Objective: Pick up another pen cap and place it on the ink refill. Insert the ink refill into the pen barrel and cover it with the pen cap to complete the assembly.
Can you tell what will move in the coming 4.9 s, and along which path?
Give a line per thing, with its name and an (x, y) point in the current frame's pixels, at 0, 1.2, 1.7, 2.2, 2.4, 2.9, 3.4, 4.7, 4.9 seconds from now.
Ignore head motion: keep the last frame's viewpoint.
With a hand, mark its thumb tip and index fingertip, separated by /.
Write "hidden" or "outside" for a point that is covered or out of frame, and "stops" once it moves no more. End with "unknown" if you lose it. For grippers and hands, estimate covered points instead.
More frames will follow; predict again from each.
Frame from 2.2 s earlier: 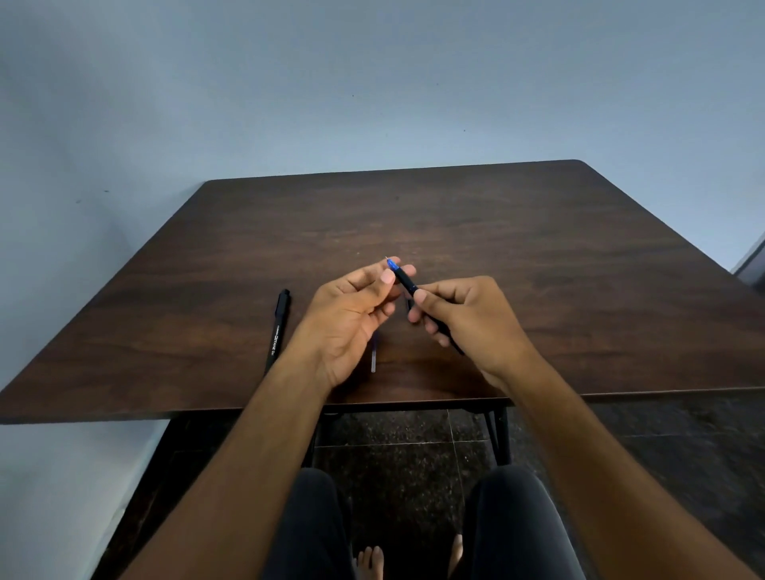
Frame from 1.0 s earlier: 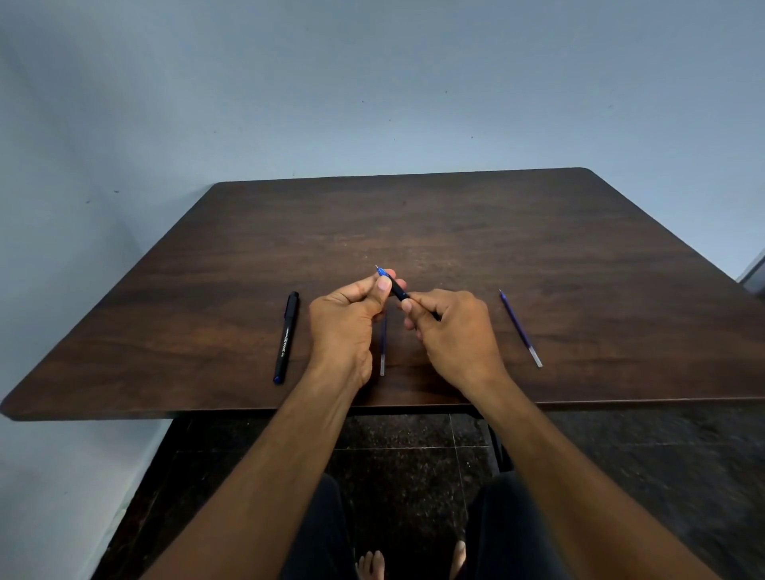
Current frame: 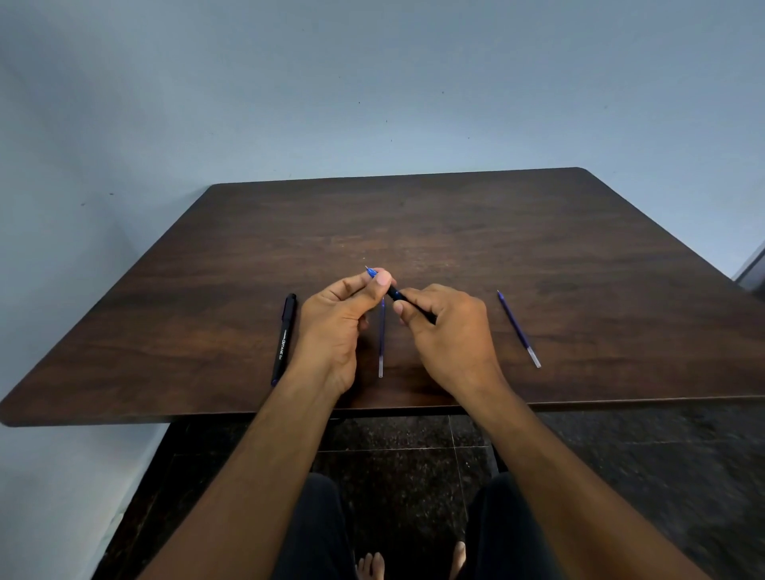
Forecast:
black pen barrel: (426, 315) (424, 312) (423, 313) (424, 311) (424, 313) (425, 316) (450, 322) (459, 341) (457, 339)
black and blue pen tip section: (382, 282) (380, 281) (377, 283) (379, 280) (379, 281) (376, 278) (355, 256) (414, 348) (415, 347)
blue ink refill: hidden hidden hidden hidden hidden (394, 299) (415, 293) (447, 283) (451, 278)
left hand: (391, 277)/(390, 275) (381, 287)/(394, 268) (394, 272)/(383, 276) (381, 278)/(380, 270) (387, 275)/(382, 271) (377, 273)/(377, 272) (356, 252)/(353, 254) (442, 334)/(412, 335) (422, 314)/(402, 324)
right hand: (401, 301)/(392, 301) (398, 302)/(391, 290) (393, 302)/(388, 295) (396, 302)/(391, 288) (395, 305)/(392, 290) (396, 308)/(398, 285) (424, 311)/(423, 296) (448, 299)/(451, 289) (451, 297)/(455, 289)

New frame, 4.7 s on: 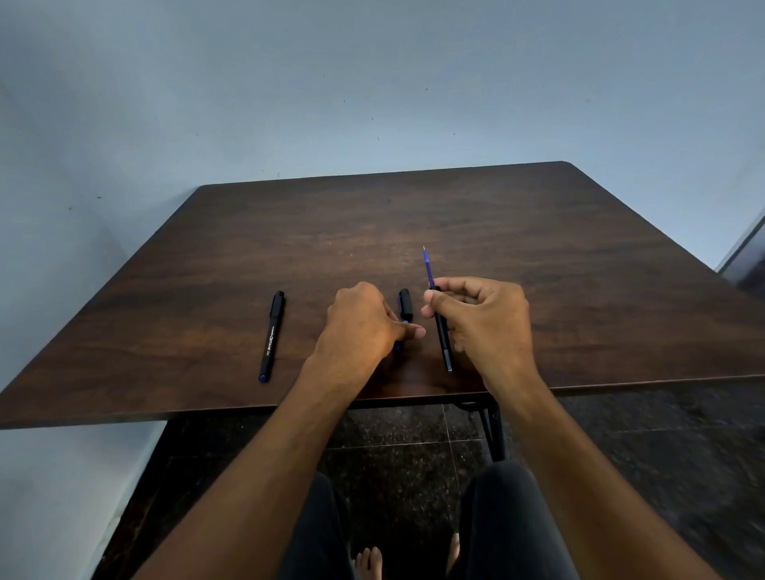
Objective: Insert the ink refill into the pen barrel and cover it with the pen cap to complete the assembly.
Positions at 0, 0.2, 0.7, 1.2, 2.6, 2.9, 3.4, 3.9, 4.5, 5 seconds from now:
black pen barrel: (442, 331) (441, 329) (416, 317) (416, 307) (448, 311) (441, 307) (372, 297) (341, 310) stops
blue ink refill: (429, 274) (432, 269) (446, 266) (465, 264) (502, 318) stops
left hand: (427, 325)/(399, 327) (407, 306)/(388, 316) (432, 306)/(421, 295) (433, 307)/(424, 291) (464, 312)/(458, 298) (457, 309)/(451, 295) (382, 291)/(379, 280) (351, 301)/(344, 294) (343, 300)/(342, 296) (345, 304)/(343, 297)
right hand: (430, 290)/(434, 280) (433, 288)/(437, 280) (426, 286)/(432, 285) (453, 275)/(444, 288) (492, 291)/(503, 304) (497, 287)/(505, 303) (489, 279)/(487, 297) (386, 299)/(396, 309) (362, 315)/(377, 305) (349, 309)/(379, 314)

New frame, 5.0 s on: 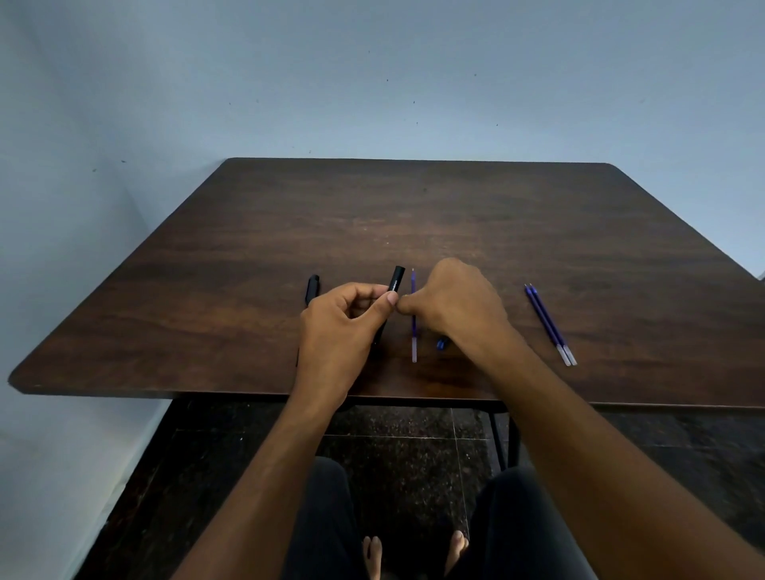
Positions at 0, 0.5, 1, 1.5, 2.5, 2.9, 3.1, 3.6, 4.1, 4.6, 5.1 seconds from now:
black pen barrel: (386, 301) (398, 313) stops
black and blue pen tip section: (443, 341) (443, 341) (443, 341) (443, 341) (443, 341) (443, 341) (442, 341) (472, 278) (486, 254) (472, 265) (449, 280)
blue ink refill: (414, 315) (474, 236) (469, 240) (456, 250) (429, 281) (434, 278) (436, 282) (437, 283) (440, 285) (435, 289) hidden
left hand: (391, 294)/(389, 287) (409, 315)/(405, 300) (407, 312)/(403, 297) (406, 310)/(402, 297) (404, 314)/(401, 302) stops
right hand: (391, 299)/(423, 307) (474, 233)/(476, 241) (470, 235)/(469, 245) (457, 251)/(459, 261) (445, 262)/(446, 271) (448, 293)/(467, 318) (420, 323)/(456, 338) (462, 288)/(459, 299) (473, 258)/(466, 262) (464, 271)/(456, 270) (437, 289)/(433, 294)

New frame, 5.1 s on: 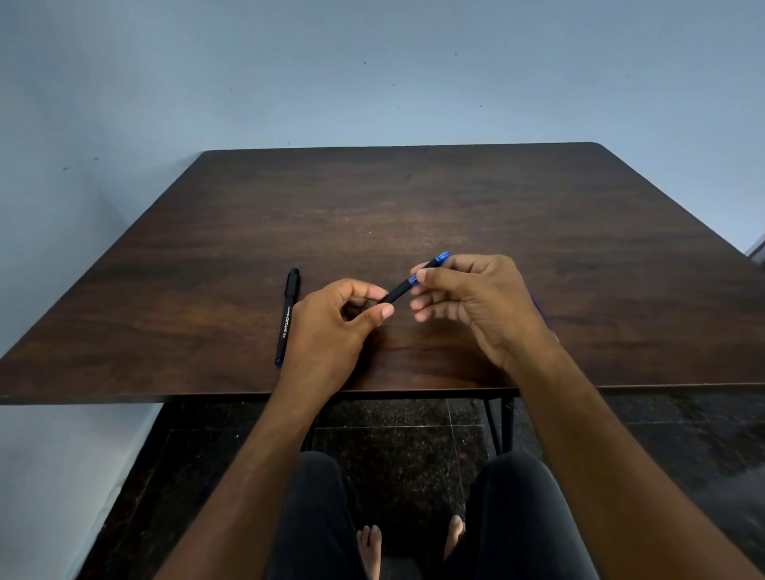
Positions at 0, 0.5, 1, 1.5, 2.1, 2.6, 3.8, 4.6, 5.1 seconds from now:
right hand: (418, 277)/(415, 282) (421, 276)/(416, 283) (417, 275)/(414, 289) (413, 274)/(415, 281) (409, 277)/(414, 275) (412, 274)/(426, 290) (418, 272)/(428, 291) (420, 279)/(423, 280) (419, 269)/(427, 293)

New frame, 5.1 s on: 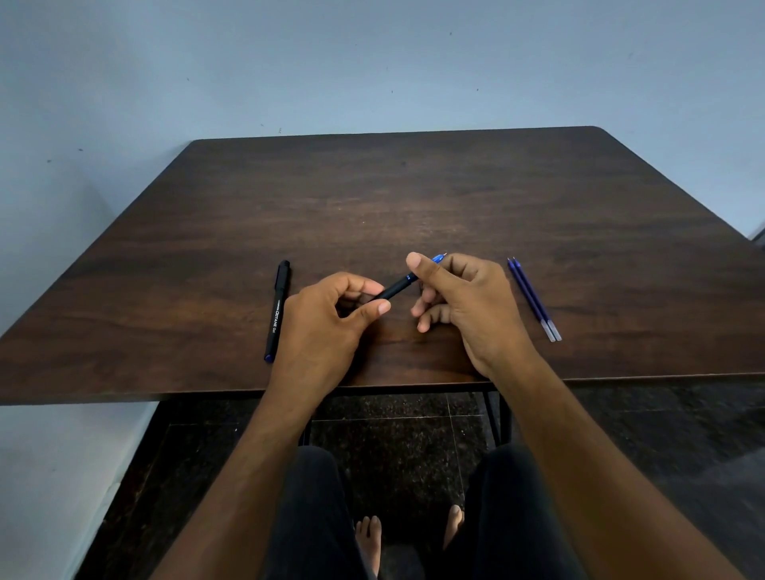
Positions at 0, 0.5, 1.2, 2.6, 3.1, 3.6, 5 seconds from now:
black pen barrel: (373, 300) (374, 298) (372, 297) (362, 297) (367, 297) (367, 296) (354, 287)
black and blue pen tip section: (427, 267) (429, 268) (426, 268) (413, 258) (417, 261) (414, 264) hidden
black pen cap with blue clip: hidden hidden hidden (422, 272) (461, 233) (450, 238) (392, 234)
left hand: (385, 303)/(382, 287) (385, 302)/(382, 286) (384, 299)/(381, 284) (374, 295)/(371, 286) (375, 297)/(372, 286) (376, 297)/(373, 286) (358, 283)/(358, 273)
right hand: (412, 258)/(420, 283) (416, 257)/(428, 283) (414, 264)/(418, 276) (416, 280)/(430, 274) (459, 240)/(458, 227) (448, 249)/(445, 231) (368, 265)/(366, 264)

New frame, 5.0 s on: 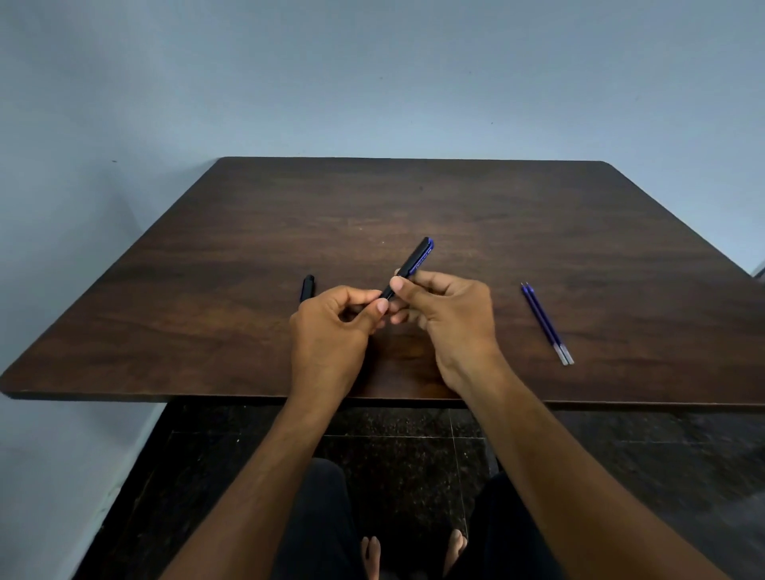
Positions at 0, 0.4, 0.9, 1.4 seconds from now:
black pen barrel: (379, 304) (358, 329) (335, 341) (323, 344)
black pen cap with blue clip: (417, 256) (353, 273) (328, 292) (326, 293)
left hand: (383, 300)/(383, 291) (325, 288)/(330, 290) (304, 296)/(302, 298) (309, 297)/(307, 299)
right hand: (393, 284)/(391, 283) (348, 290)/(355, 300) (308, 296)/(333, 300) (330, 296)/(336, 306)

